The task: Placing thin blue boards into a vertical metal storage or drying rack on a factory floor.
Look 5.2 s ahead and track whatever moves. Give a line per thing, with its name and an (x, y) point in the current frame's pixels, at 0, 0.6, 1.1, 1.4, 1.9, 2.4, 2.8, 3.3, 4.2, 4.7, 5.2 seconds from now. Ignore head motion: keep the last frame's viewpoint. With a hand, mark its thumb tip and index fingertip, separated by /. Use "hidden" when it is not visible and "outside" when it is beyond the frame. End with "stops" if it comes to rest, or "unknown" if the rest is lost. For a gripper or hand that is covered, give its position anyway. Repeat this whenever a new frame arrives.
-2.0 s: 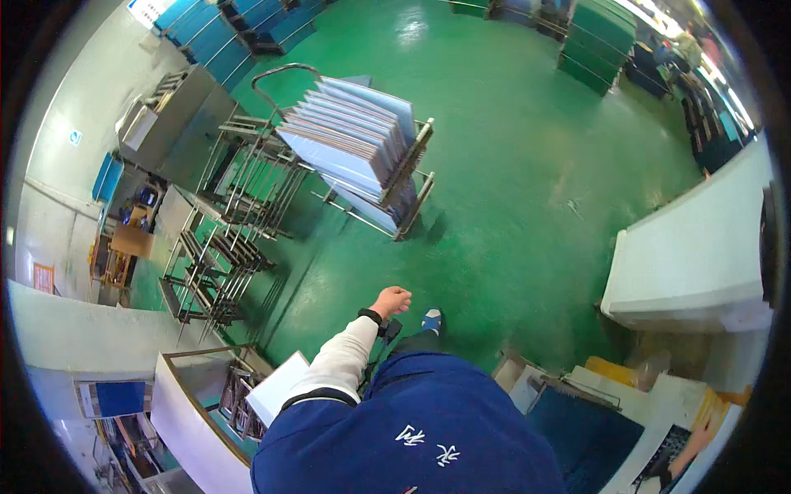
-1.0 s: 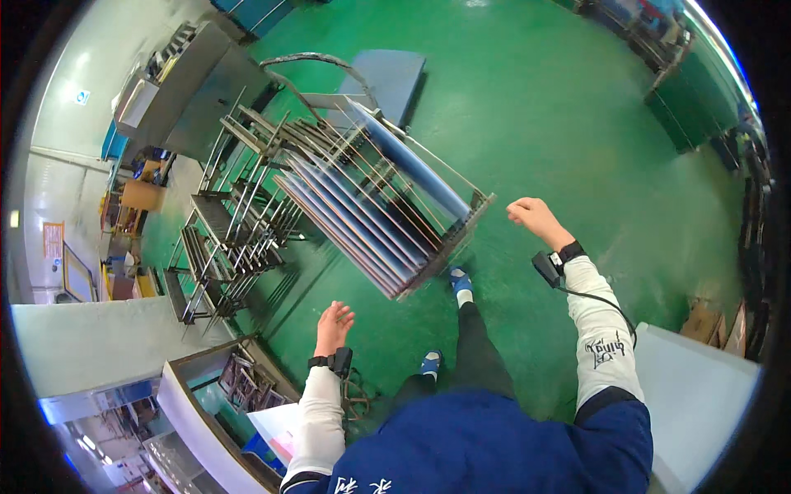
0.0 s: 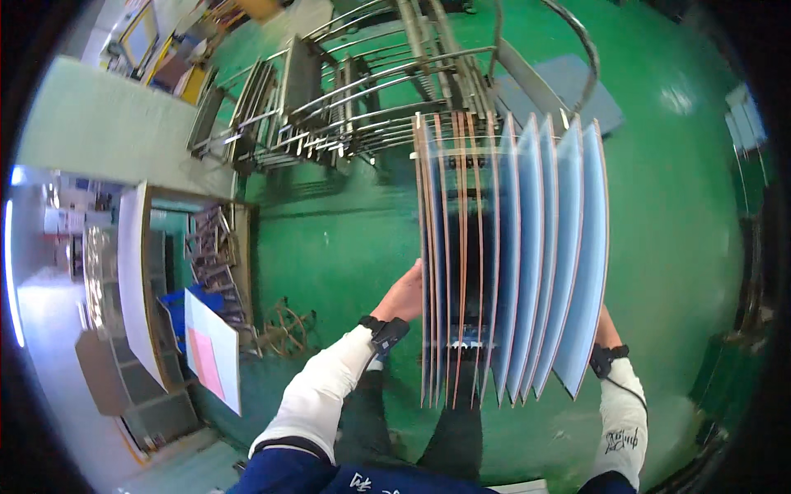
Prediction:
metal rack loaded with blue boards: (501, 253) (426, 294) (315, 285) (334, 277) (355, 251) (354, 250) (356, 244) (362, 254) stops
thin blue board: hidden hidden hidden hidden hidden hidden hidden (518, 261) (510, 257) (530, 253) (536, 255)
left hand: (419, 262)/(441, 265) (352, 290)/(369, 292) (273, 308)/(283, 305) (294, 301)/(302, 298) (318, 283)/(323, 277) (316, 294)/(321, 291) (322, 310)/(330, 309) (329, 347)/(338, 358) (379, 415)/(383, 423) (376, 411)/(380, 421) (366, 398)/(371, 407)
right hand: (585, 291)/(571, 292) (526, 349)/(518, 340) (420, 304)/(410, 308) (428, 297)/(419, 302) (430, 281)/(422, 286) (429, 282)/(424, 285) (415, 311)/(417, 310) (445, 354)/(441, 358) (508, 286)/(516, 288) (533, 284)/(541, 294) (554, 384)/(552, 408)

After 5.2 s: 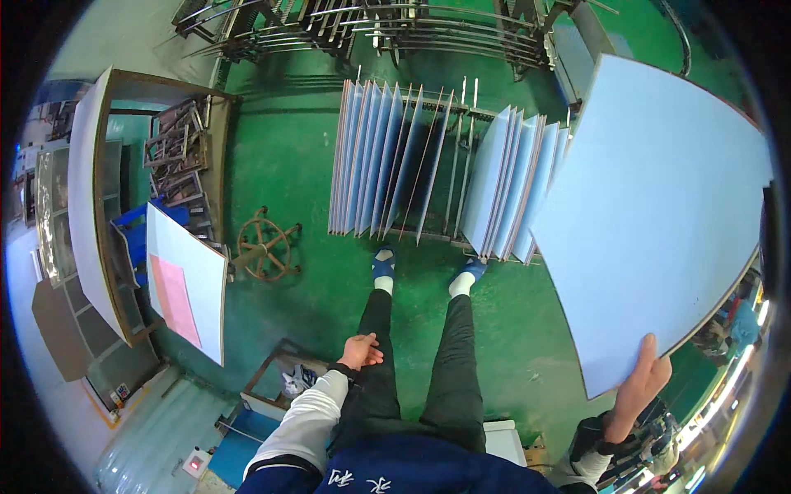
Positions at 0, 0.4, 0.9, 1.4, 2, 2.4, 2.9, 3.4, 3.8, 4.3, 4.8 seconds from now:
thin blue board: (649, 210) (511, 181) (467, 175) (460, 167) (485, 176) (485, 176) (485, 176) (485, 176) hidden hidden hidden
thin blue board: hidden hidden hidden hidden (546, 191) (546, 188) (567, 192) (638, 183) (510, 173) (487, 173) (478, 173)
right hand: (650, 332)/(638, 354) (516, 250)/(519, 266) (470, 224)/(475, 235) (463, 209)/(468, 220) (542, 218)/(544, 229) (539, 211)/(542, 221) (567, 221)/(568, 229) (647, 283)/(640, 316) (522, 230)/(526, 243) (493, 221)/(496, 234) (481, 220)/(484, 229)

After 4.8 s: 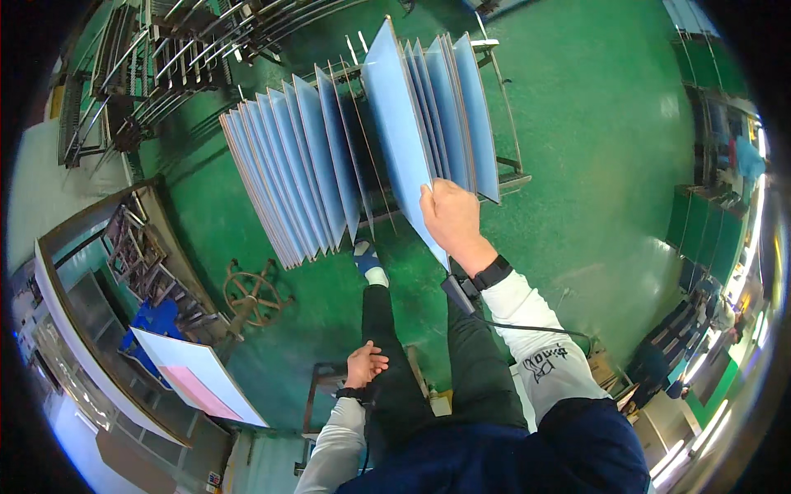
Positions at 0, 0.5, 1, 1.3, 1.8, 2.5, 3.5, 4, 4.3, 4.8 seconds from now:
thin blue board: (400, 136) (396, 137) (390, 139) (392, 139) (381, 123) (354, 150) stops
thin blue board: (478, 117) (478, 117) (478, 117) (478, 117) (478, 117) (476, 114) (575, 100) (438, 144) (407, 155) (377, 143)
right hand: (425, 189)/(433, 196) (416, 186)/(426, 195) (413, 188)/(423, 197) (414, 185)/(424, 195) (394, 168)/(407, 175) (485, 141)/(496, 148) (633, 237)/(635, 273) (500, 240)/(513, 262) (456, 228)/(473, 247) (402, 194)/(415, 204)

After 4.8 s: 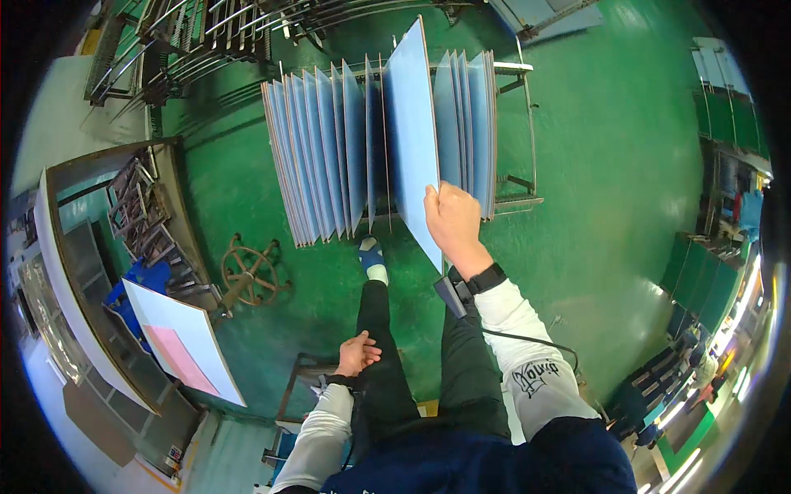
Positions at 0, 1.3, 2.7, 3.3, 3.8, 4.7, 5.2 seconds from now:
thin blue board: (414, 136) (391, 136) (398, 141) stops
thin blue board: (491, 136) (491, 136) (497, 135) (500, 135) (504, 132) (554, 134) (427, 163)
left hand: (365, 330)/(372, 342) (365, 333)/(374, 345) (383, 342)/(390, 353) (384, 343)/(392, 355) (386, 342)/(393, 354) (360, 321)/(367, 332) (355, 324)/(362, 335)
right hand: (429, 188)/(438, 200) (392, 177)/(404, 187) (498, 159)/(500, 167) (504, 155)/(500, 165) (499, 153)/(506, 159) (612, 276)/(598, 303) (458, 252)/(471, 271)

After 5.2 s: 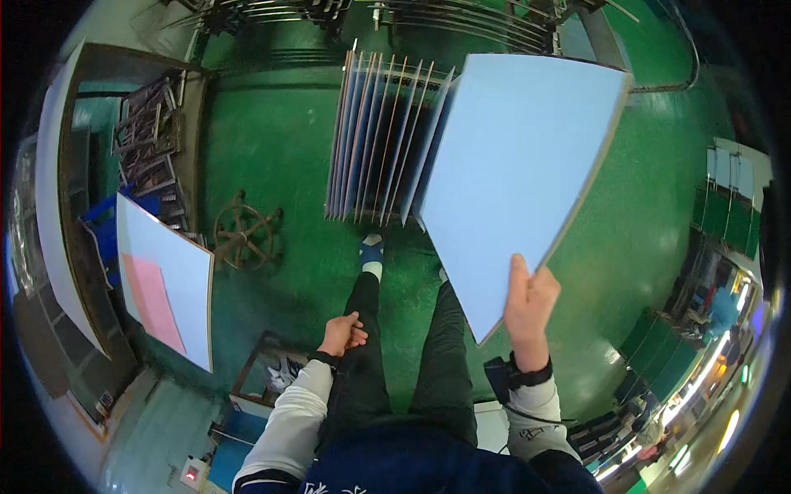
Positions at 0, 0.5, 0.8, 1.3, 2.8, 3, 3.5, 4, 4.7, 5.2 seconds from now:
thin blue board: (430, 148) (430, 148) (430, 148) (430, 148) (430, 148) (430, 148) (430, 148) (430, 148) (433, 128) (437, 134)
thin blue board: (517, 179) (467, 161) (470, 153) (470, 156) (459, 145) (455, 148) (450, 148) (460, 152) (479, 142) (479, 142)
left hand: (355, 312)/(358, 325) (350, 314)/(355, 327) (350, 314)/(355, 328) (350, 313)/(355, 327) (355, 315)/(360, 329) (357, 315)/(361, 328) (359, 315)/(364, 329) (397, 233)/(390, 238) (421, 170)/(412, 175) (428, 173)/(423, 180)
right hand: (516, 259)/(518, 278) (455, 206)/(458, 217) (453, 195)/(456, 204) (451, 205)/(455, 205) (451, 194)/(458, 186) (453, 191)/(460, 187) (449, 186)/(456, 184) (457, 206)/(462, 200) (464, 218)/(467, 213) (463, 215)/(467, 207)

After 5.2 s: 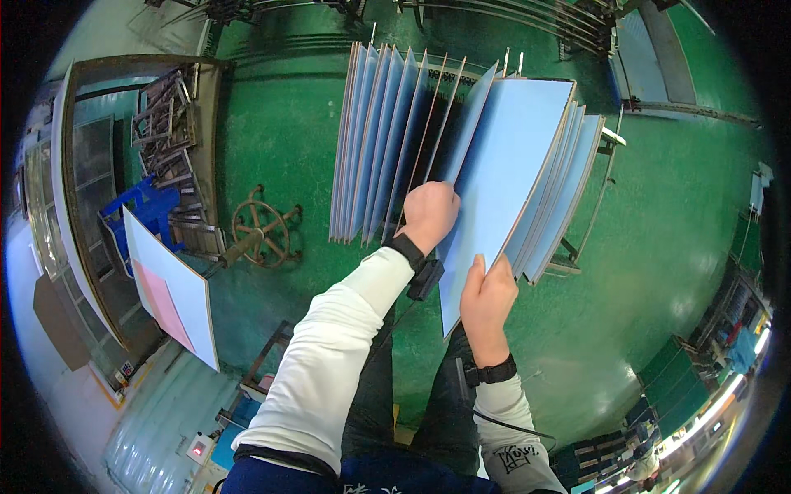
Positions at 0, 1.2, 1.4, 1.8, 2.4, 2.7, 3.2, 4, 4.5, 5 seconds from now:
thin blue board: (462, 146) (455, 155) (439, 156) (443, 159) (449, 163) (447, 162) (450, 163) (450, 161) (448, 159) (447, 153)
thin blue board: (504, 185) (484, 173) (482, 172) (482, 171) (484, 170) (482, 170) (483, 170) (483, 170) (481, 171) (500, 170)
left hand: (449, 193)/(441, 201) (425, 242)/(416, 251) (421, 240)/(411, 251) (421, 241)/(409, 252) (422, 236)/(409, 249) (422, 237)/(408, 250) (423, 234)/(408, 247) (423, 236)/(409, 247) (430, 230)/(416, 241) (448, 223)/(437, 232)
right hand: (479, 260)/(486, 249) (475, 234)/(484, 218) (472, 229)/(482, 215) (471, 226)/(480, 212) (471, 225)/(482, 212) (470, 225)/(481, 213) (470, 224)/(481, 213) (471, 225)/(480, 214) (471, 225)/(482, 213) (481, 226)/(486, 220)

